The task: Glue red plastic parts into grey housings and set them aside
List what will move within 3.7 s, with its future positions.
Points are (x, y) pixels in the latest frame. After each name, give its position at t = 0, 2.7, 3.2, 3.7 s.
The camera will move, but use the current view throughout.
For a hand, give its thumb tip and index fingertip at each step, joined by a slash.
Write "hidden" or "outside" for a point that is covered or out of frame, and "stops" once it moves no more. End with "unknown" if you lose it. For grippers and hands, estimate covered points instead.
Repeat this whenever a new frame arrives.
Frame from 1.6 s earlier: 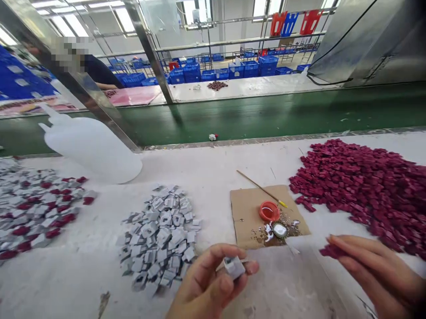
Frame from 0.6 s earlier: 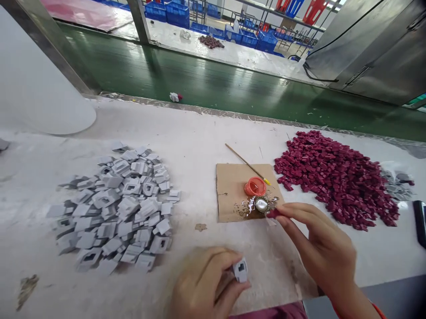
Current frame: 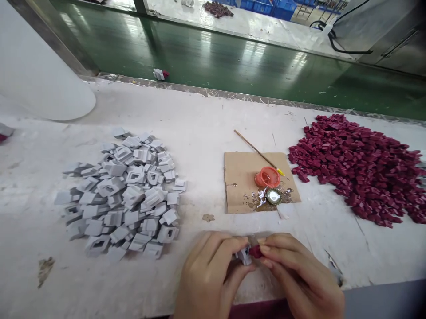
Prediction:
grey plastic housing: (244, 255) (215, 41) stops
red plastic part: (256, 252) (225, 44) stops
grey plastic housing: hidden (240, 263) (247, 265) (251, 265)
red plastic part: hidden (358, 234) (291, 200) (279, 199)
left hand: (247, 261)/(246, 248) (230, 255)/(241, 233) unknown
right hand: (268, 259)/(260, 254) (342, 235)/(328, 221) (303, 206)/(293, 198) (293, 203)/(278, 198)

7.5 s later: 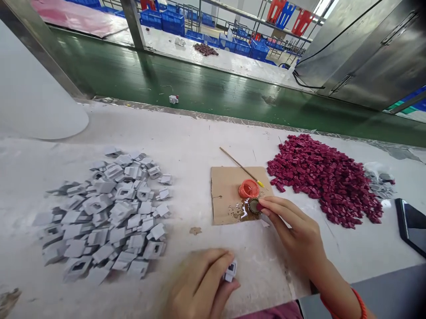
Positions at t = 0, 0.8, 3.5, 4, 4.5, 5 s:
grey plastic housing: (230, 270) (227, 261) (184, 97) stops
red plastic part: (260, 207) (240, 259) (189, 97) stops
grey plastic housing: hidden hidden hidden (231, 264) (226, 273) (223, 267)
red plastic part: hidden hidden (285, 221) (260, 207) (261, 207) (255, 260)
right hand: (269, 210)/(257, 203) (251, 267)/(243, 260) (291, 224)/(289, 214) (269, 208)/(258, 204) (267, 209)/(257, 204) (258, 260)/(259, 255)

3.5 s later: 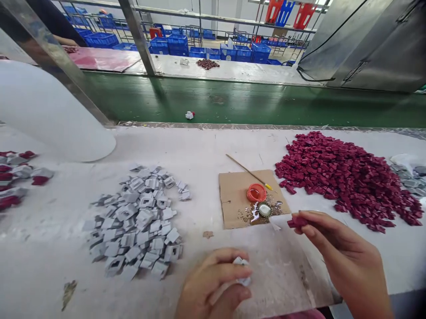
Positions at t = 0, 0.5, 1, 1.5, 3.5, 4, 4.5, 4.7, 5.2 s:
grey plastic housing: hidden (239, 264) (235, 272) (233, 267) (210, 110) stops
red plastic part: (297, 223) (270, 210) (271, 210) (266, 262) (215, 110) stops
red plastic part: hidden hidden hidden hidden hidden (278, 214) (269, 209) (269, 208) (252, 270)
right hand: (301, 226)/(297, 216) (277, 211)/(265, 207) (275, 212)/(264, 208) (268, 263)/(268, 257) unknown

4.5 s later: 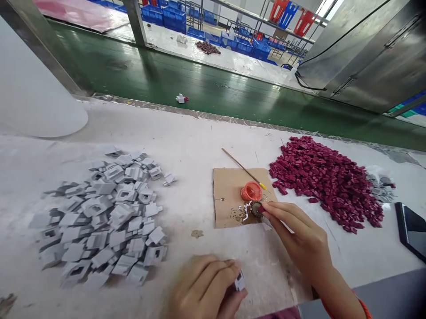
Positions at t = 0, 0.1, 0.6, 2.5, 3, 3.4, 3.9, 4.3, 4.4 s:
grey plastic housing: (239, 281) (238, 280) (236, 277) (236, 86) stops
red plastic part: (262, 209) (262, 208) (246, 276) (240, 89) stops
grey plastic housing: hidden hidden hidden hidden (254, 267) (246, 271) (240, 274) stops
red plastic part: hidden hidden hidden hidden (318, 244) (273, 211) (261, 210) (272, 234) (270, 246)
left hand: (239, 283)/(242, 272) (238, 284)/(240, 275) (237, 281)/(239, 277) (196, 152)/(198, 144) (233, 255)/(240, 244) unknown
right hand: (271, 213)/(261, 208) (271, 212)/(262, 208) (258, 284)/(251, 278) unknown

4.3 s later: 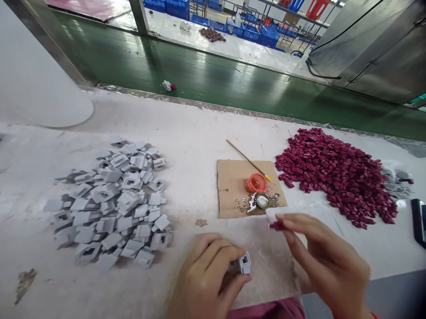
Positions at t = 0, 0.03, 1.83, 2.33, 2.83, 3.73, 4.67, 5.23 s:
grey plastic housing: (245, 262) (245, 263) (235, 84) stops
red plastic part: (277, 225) (275, 237) hidden hidden hidden hidden hidden hidden
grey plastic housing: hidden hidden hidden (217, 228) (227, 240) (241, 257) (212, 173) (209, 117)
red plastic part: hidden hidden hidden (354, 235) (288, 204) (257, 251) (233, 167) hidden
left hand: (241, 272)/(245, 258) (241, 272)/(245, 258) (187, 146)/(184, 140) (218, 224)/(231, 219) unknown
right hand: (284, 233)/(281, 225) (282, 241)/(277, 234) unknown

